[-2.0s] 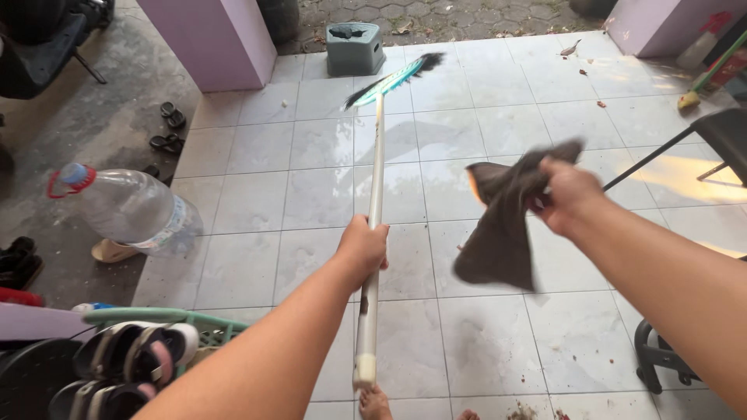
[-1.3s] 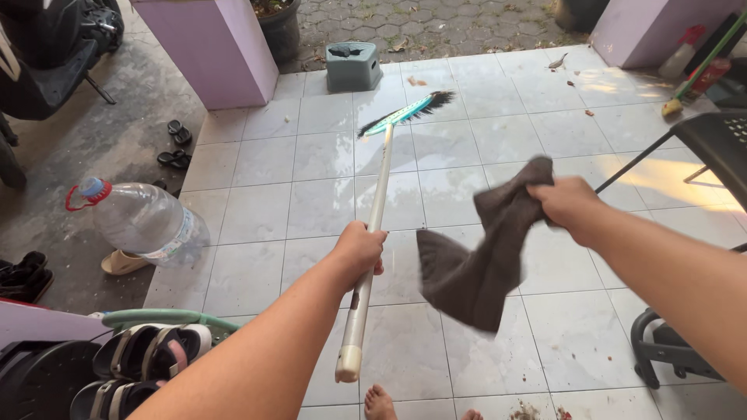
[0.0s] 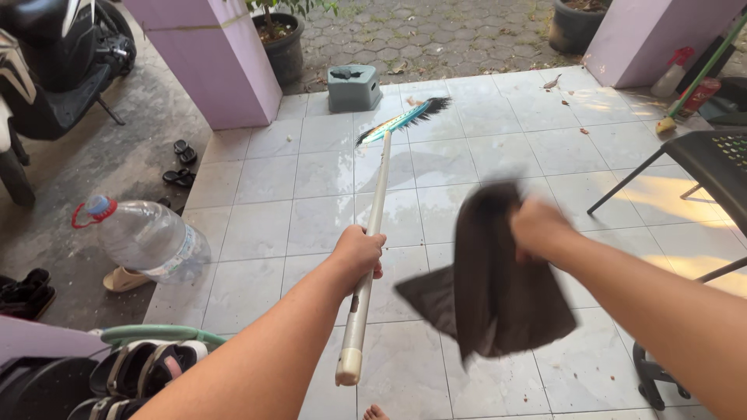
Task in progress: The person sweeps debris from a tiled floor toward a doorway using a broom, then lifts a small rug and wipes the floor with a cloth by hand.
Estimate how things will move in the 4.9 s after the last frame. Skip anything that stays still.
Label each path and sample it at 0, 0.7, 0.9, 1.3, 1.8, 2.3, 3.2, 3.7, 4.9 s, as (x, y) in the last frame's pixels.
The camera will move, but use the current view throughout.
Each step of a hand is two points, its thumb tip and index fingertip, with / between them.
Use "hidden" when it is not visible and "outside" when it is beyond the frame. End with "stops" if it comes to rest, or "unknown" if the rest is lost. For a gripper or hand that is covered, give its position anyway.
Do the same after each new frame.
broom with white handle and blue head: (379, 198) (379, 195) (376, 197) (390, 195) (441, 206) (438, 208) (494, 257) (509, 307) outside
dark brown cloth rug: (496, 280) (493, 273) (510, 253) (447, 291) (451, 283) (496, 252) (515, 247) (522, 178) (499, 294)
left hand: (384, 235)/(378, 243) (390, 233)/(378, 213) (394, 236)/(389, 228) (427, 238)/(412, 233) (476, 250)/(453, 241) (489, 216)/(471, 215) (534, 184)/(516, 183) (494, 93)/(490, 89) (510, 226)/(499, 226)
right hand: (512, 210)/(521, 234) (517, 230)/(520, 239) (530, 168)/(534, 162) (478, 236)/(464, 230) (477, 229)/(465, 229) (491, 276)/(463, 312) (512, 298)/(525, 302) (525, 358)/(540, 366) outside

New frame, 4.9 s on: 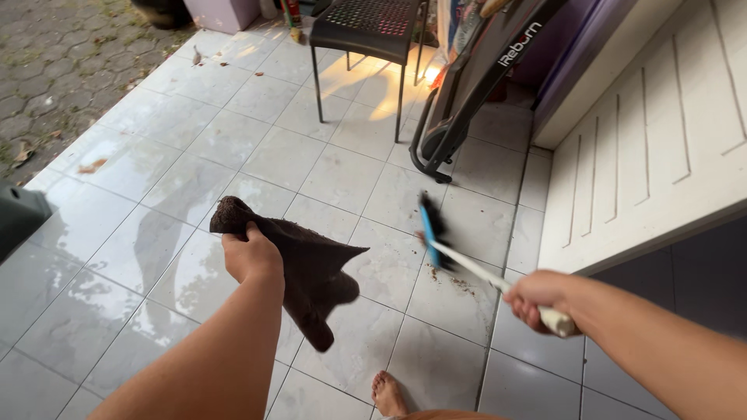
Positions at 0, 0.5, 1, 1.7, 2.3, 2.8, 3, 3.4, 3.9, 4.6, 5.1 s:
broom with white handle and blue head: (473, 267) (512, 282) (484, 282) (465, 306) (490, 339) (522, 315) (502, 317) (523, 259) (519, 245) (545, 156) (525, 130)
dark brown cloth rug: (303, 266) (332, 232) (355, 260) (356, 256) (356, 264) (360, 253) (358, 253) (371, 251) (384, 245) (384, 206) (394, 146)
left hand: (249, 222)/(244, 230) (304, 199)/(301, 202) (324, 207)/(316, 205) (332, 213)/(327, 215) (333, 211)/(329, 214) (336, 204)/(331, 210) (336, 203)/(330, 209) (349, 198)/(341, 204) (360, 193)/(352, 203) (355, 154)/(347, 166) (374, 111)/(367, 117)
right hand: (506, 299)/(509, 301) (492, 310)/(497, 311) (485, 316)/(495, 321) (465, 344)/(474, 347) (482, 331)/(495, 331) (503, 360)/(508, 364) (501, 354)/(512, 351) (545, 298)/(547, 302) (572, 251)/(563, 260) (561, 176)/(560, 185) (539, 147)/(540, 151)

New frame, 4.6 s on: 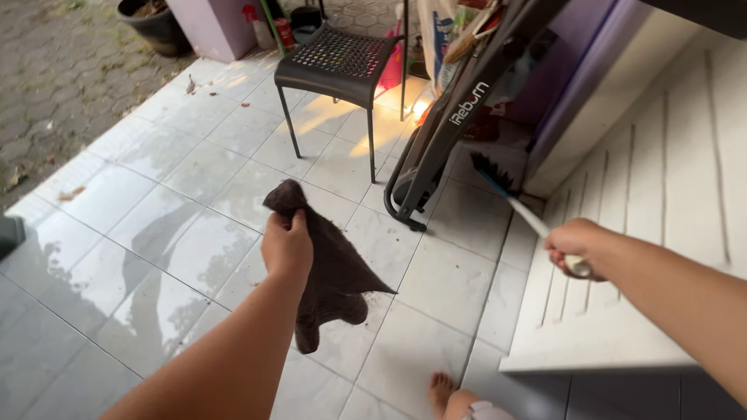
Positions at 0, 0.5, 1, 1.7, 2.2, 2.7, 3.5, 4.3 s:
broom with white handle and blue head: (529, 217) (519, 174) (479, 232) (490, 273) (425, 238) (419, 245) (455, 265) (496, 297)
dark brown cloth rug: (330, 268) (354, 196) (346, 207) (320, 231) (263, 267) (262, 273) (282, 255) (286, 253)
left hand: (297, 210)/(293, 221) (331, 158)/(326, 161) (330, 169)/(321, 172) (294, 181)/(286, 183) (228, 222)/(223, 230) (226, 222)/(221, 228) (250, 205)/(246, 213) (253, 202)/(248, 213)
right hand: (547, 243)/(545, 252) (534, 195)/(535, 200) (505, 278)/(506, 281) (508, 305)/(505, 316) (468, 266)/(470, 273) (479, 271)/(476, 275) (534, 311)/(525, 307) (511, 345)/(517, 358)

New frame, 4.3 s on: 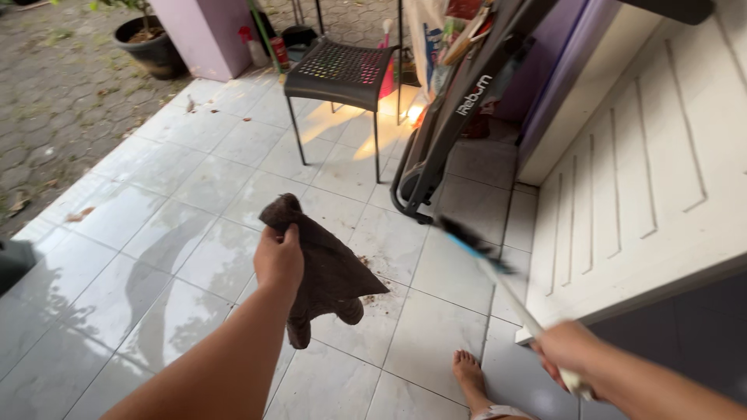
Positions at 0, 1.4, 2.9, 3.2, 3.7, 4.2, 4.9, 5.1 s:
broom with white handle and blue head: (514, 301) (434, 286) (304, 267) (334, 303) (311, 365) outside outside outside
dark brown cloth rug: (322, 272) (279, 280) outside outside outside outside outside outside
left hand: (293, 227)/(287, 237) (241, 241)/(238, 246) outside outside outside outside outside outside
right hand: (532, 344)/(539, 355) (443, 301)/(447, 306) (327, 271)/(335, 272) (328, 319)/(326, 318) (304, 388)/(301, 387) outside outside outside

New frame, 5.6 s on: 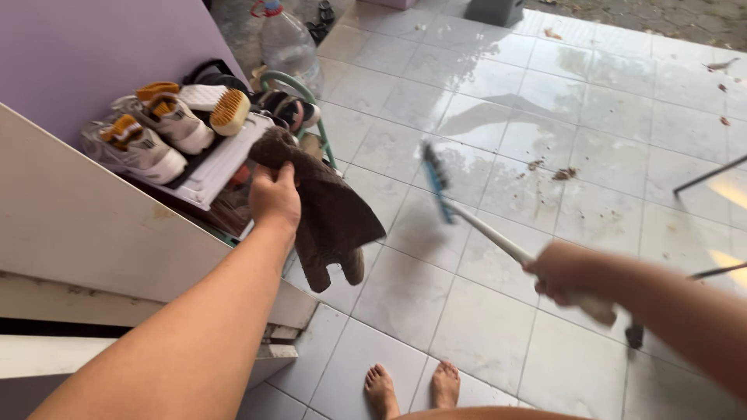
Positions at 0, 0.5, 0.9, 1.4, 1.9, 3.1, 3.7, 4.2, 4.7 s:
broom with white handle and blue head: (500, 240) (473, 329) (481, 257) (494, 287) (514, 339) (512, 307) (441, 289) (514, 247) (459, 285)
dark brown cloth rug: (327, 213) (340, 218) (338, 217) (369, 216) (408, 207) (351, 203) (302, 207) (358, 194) (364, 199)
left hand: (290, 159)/(285, 153) (312, 172)/(309, 170) (303, 175)/(298, 172) (347, 165)/(342, 161) (389, 158)/(381, 158) (320, 141)/(318, 137) (241, 154)/(253, 160) (336, 150)/(325, 134) (353, 153)/(345, 150)
right hand: (523, 266)/(529, 280) (527, 327)/(532, 344) (524, 273)/(529, 288) (552, 290)/(564, 297) (598, 356)/(592, 372) (534, 329)/(542, 352) (502, 302)/(498, 317) (540, 305)/(533, 317) (462, 291)/(456, 292)

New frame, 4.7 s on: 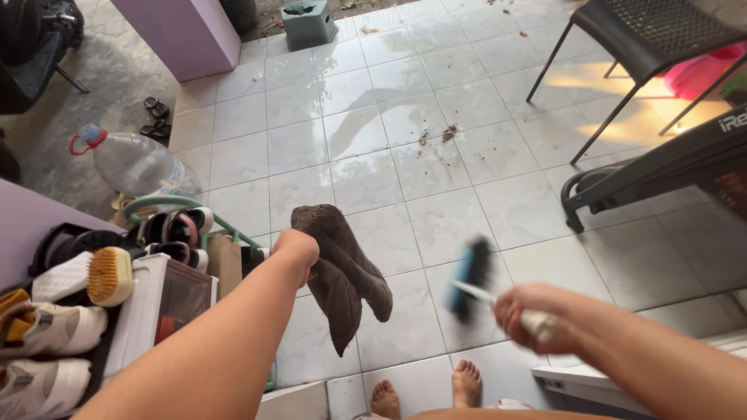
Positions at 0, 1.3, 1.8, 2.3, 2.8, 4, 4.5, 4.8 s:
broom with white handle and blue head: (490, 299) (494, 249) (501, 257) (490, 259) (503, 251) (565, 232) (564, 239) (556, 236)
dark brown cloth rug: (341, 271) (339, 292) (356, 317) (352, 322) (398, 289) (457, 311) stops
left hand: (310, 238)/(299, 239) (334, 256)/(337, 247) (331, 296)/(339, 288) (347, 301)/(347, 289) (397, 252)/(396, 255) (365, 265)/(351, 269) (380, 252)/(371, 257) (385, 248)/(375, 252)
right hand: (496, 302)/(492, 307) (513, 274)/(515, 274) (514, 279)/(520, 282) (491, 269)/(492, 283) (528, 251)/(521, 265) (581, 234)/(583, 242) (575, 237)/(579, 243) (572, 237)/(574, 246)

